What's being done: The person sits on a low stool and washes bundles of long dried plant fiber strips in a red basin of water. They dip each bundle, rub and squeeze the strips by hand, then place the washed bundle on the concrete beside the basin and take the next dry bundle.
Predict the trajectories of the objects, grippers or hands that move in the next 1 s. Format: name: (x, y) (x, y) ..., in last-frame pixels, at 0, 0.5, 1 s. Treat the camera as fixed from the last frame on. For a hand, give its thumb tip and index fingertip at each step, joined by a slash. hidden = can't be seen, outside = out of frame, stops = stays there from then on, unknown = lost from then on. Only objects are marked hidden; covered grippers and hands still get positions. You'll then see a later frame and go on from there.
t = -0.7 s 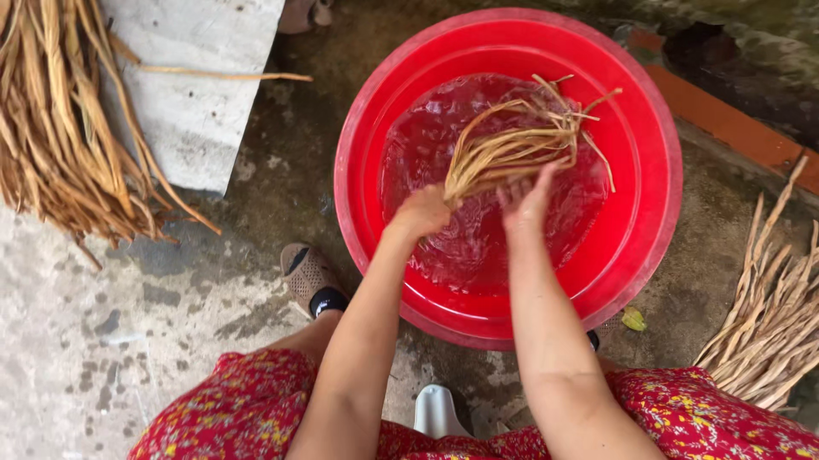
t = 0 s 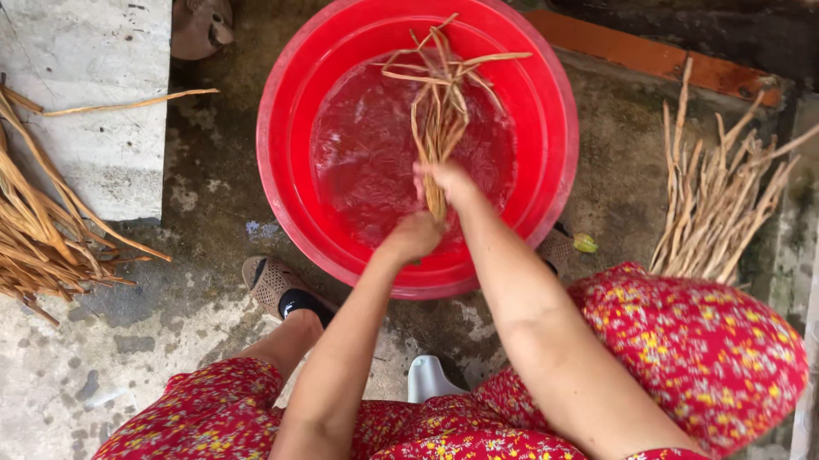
bundle of tan plant fiber strips: (442, 128) (349, 129) (385, 112)
left hand: (442, 219)/(433, 222) (374, 123)/(385, 101) (300, 71)/(311, 68)
right hand: (398, 157)/(401, 161) (399, 181)/(391, 148) (486, 133)/(475, 110)

